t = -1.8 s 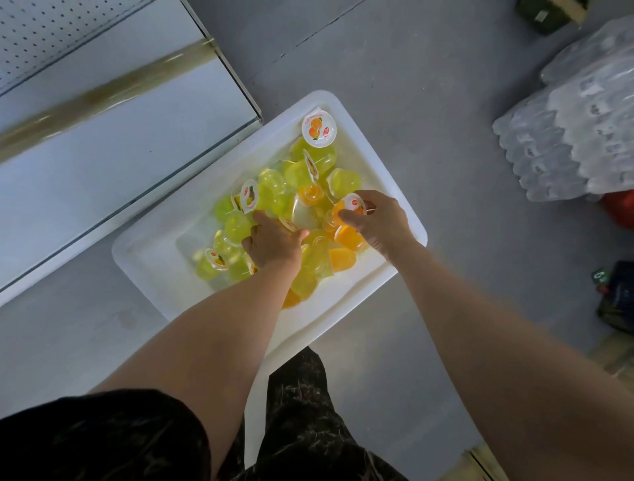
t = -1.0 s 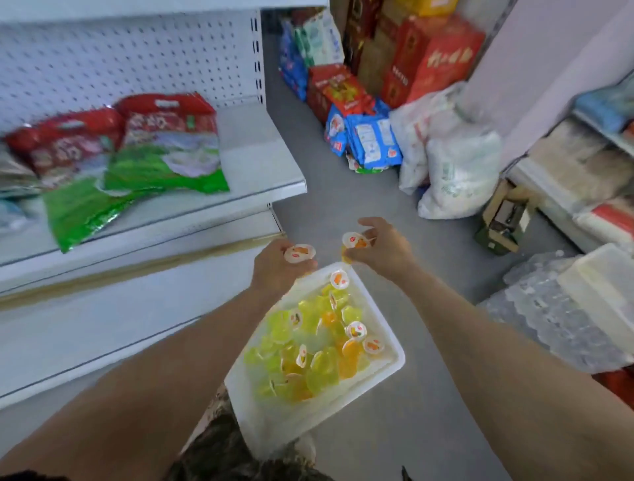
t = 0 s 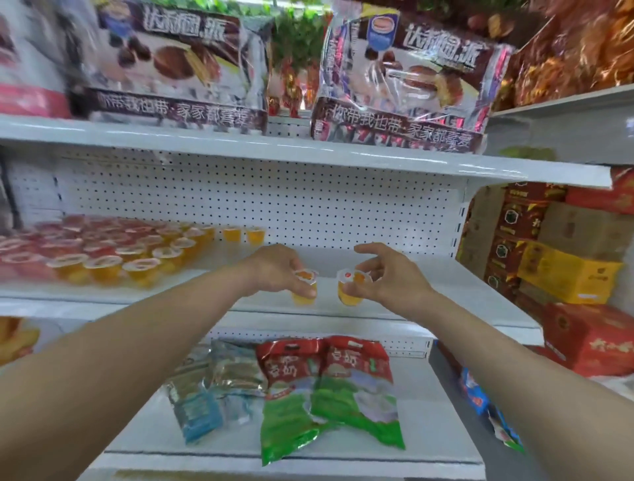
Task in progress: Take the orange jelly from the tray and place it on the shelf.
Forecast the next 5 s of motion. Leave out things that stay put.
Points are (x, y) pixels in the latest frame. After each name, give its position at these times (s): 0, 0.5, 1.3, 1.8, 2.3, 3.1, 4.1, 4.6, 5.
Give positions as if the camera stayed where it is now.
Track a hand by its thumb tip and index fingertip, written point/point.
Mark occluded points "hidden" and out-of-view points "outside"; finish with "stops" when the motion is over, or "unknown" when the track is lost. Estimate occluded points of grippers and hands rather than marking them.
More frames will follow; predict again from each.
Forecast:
orange jelly cup: (304, 287) (221, 255) (222, 241) stops
orange jelly cup: (351, 287) (251, 267) (250, 243) stops
left hand: (317, 293)/(301, 273) (228, 258)/(225, 240) (229, 248)/(223, 235) (263, 223)/(249, 215) (412, 276)/(377, 266) outside outside outside outside
right hand: (342, 288)/(352, 250) (241, 267)/(253, 242) (244, 241)/(254, 226) (283, 227)/(297, 215) (464, 285)/(475, 269) outside outside outside outside

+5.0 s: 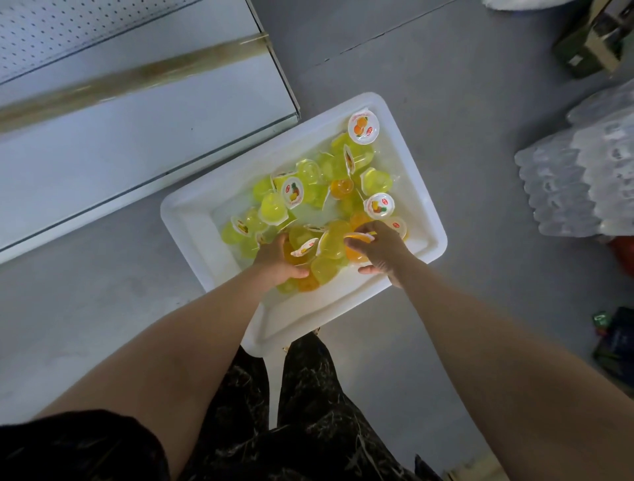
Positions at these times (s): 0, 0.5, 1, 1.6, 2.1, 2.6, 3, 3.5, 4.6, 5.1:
orange jelly cup: (295, 257) (299, 260) (296, 282) hidden hidden hidden hidden hidden hidden hidden
orange jelly cup: (357, 245) (353, 254) (362, 263) hidden hidden hidden hidden hidden hidden hidden
left hand: (311, 274)/(287, 235) (308, 277)/(287, 244) (312, 272)/(285, 267) unknown
right hand: (344, 240)/(356, 235) (339, 246)/(351, 243) (343, 257)/(358, 239) unknown

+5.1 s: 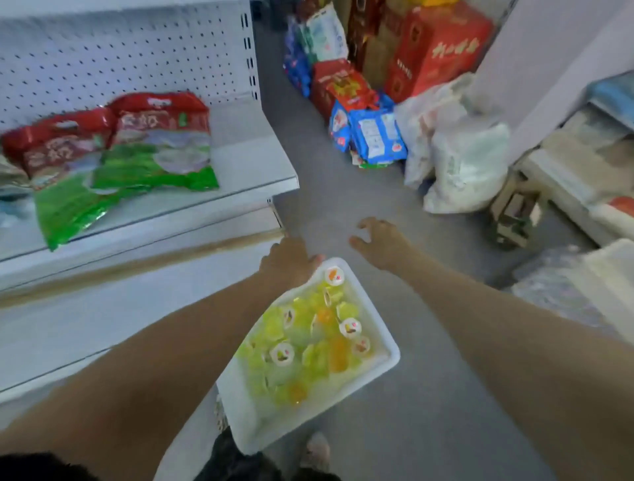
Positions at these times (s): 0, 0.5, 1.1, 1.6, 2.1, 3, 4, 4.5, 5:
orange jelly cup: (296, 393) (298, 392) (297, 393) (301, 401) (297, 395) (151, 215) outside outside hidden
orange jelly cup: (338, 361) (336, 359) (333, 371) (327, 376) (331, 366) (238, 152) outside outside outside
left hand: (321, 253)/(300, 246) (304, 388)/(291, 379) (304, 392)/(298, 377) (302, 388)/(295, 375) (302, 396)/(284, 387) (176, 192)/(158, 189) outside outside outside
right hand: (350, 239)/(361, 228) (334, 349)/(343, 348) (317, 367)/(333, 362) (312, 372)/(329, 366) (315, 360)/(331, 352) (229, 168)/(244, 143) outside outside outside

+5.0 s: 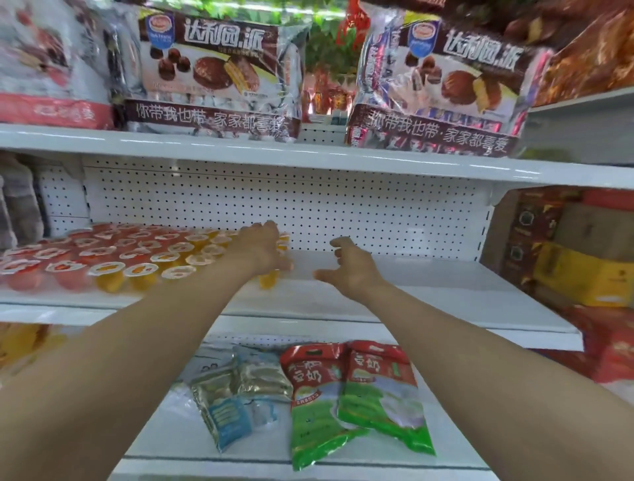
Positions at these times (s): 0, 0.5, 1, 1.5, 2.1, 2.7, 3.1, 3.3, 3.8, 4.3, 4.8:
orange jelly cup: (240, 276) (261, 289) stops
orange jelly cup: outside outside outside outside outside outside outside outside outside outside (466, 426)
orange jelly cup: outside outside outside outside outside outside outside outside outside outside (544, 421)
left hand: (293, 265)/(274, 237) (521, 293)/(476, 280) outside/(593, 411) outside outside outside outside outside outside outside (463, 387)/(433, 399)
right hand: (313, 274)/(334, 243) (573, 300)/(572, 278) outside outside outside outside outside outside outside outside (508, 394)/(506, 382)

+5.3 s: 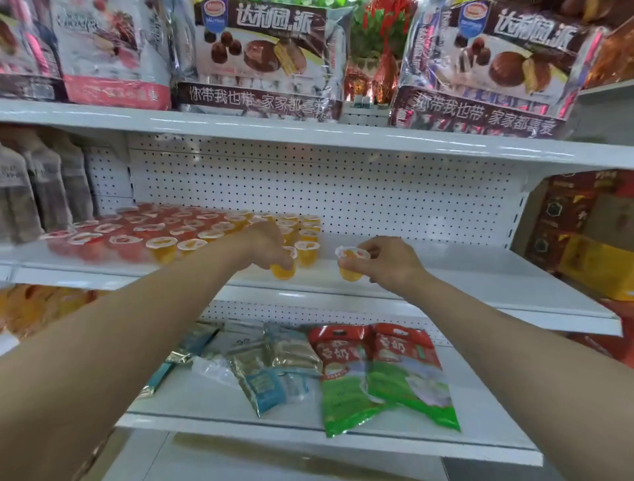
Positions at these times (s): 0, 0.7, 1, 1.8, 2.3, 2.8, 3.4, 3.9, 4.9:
orange jelly cup: (284, 263) (267, 259) (267, 258) (274, 259) stops
orange jelly cup: (352, 263) (290, 256) (294, 256) (333, 266) stops
left hand: (292, 267)/(284, 254) (275, 262)/(274, 236) (277, 263)/(272, 231) (555, 284)/(503, 265) outside/(603, 400) outside outside outside outside
right hand: (339, 261)/(354, 258) (286, 259)/(310, 250) (293, 260)/(315, 245) (601, 283)/(603, 270) outside outside outside outside outside

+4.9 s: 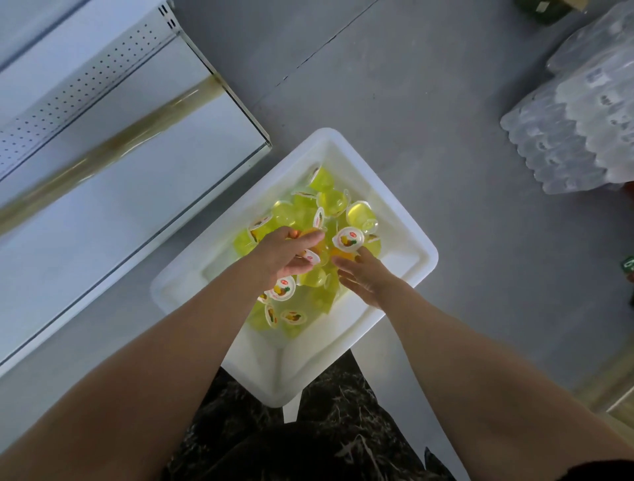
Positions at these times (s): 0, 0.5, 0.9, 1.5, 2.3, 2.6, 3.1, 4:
orange jelly cup: (311, 248) (285, 260) (266, 281) outside hidden hidden hidden hidden
orange jelly cup: (343, 256) (336, 267) (322, 271) (137, 218) hidden hidden hidden hidden
left hand: (324, 235)/(307, 240) (289, 228)/(286, 250) (275, 247)/(253, 277) outside unknown
right hand: (329, 262)/(336, 249) (319, 263)/(340, 260) (304, 288)/(317, 265) (141, 171)/(120, 158) unknown

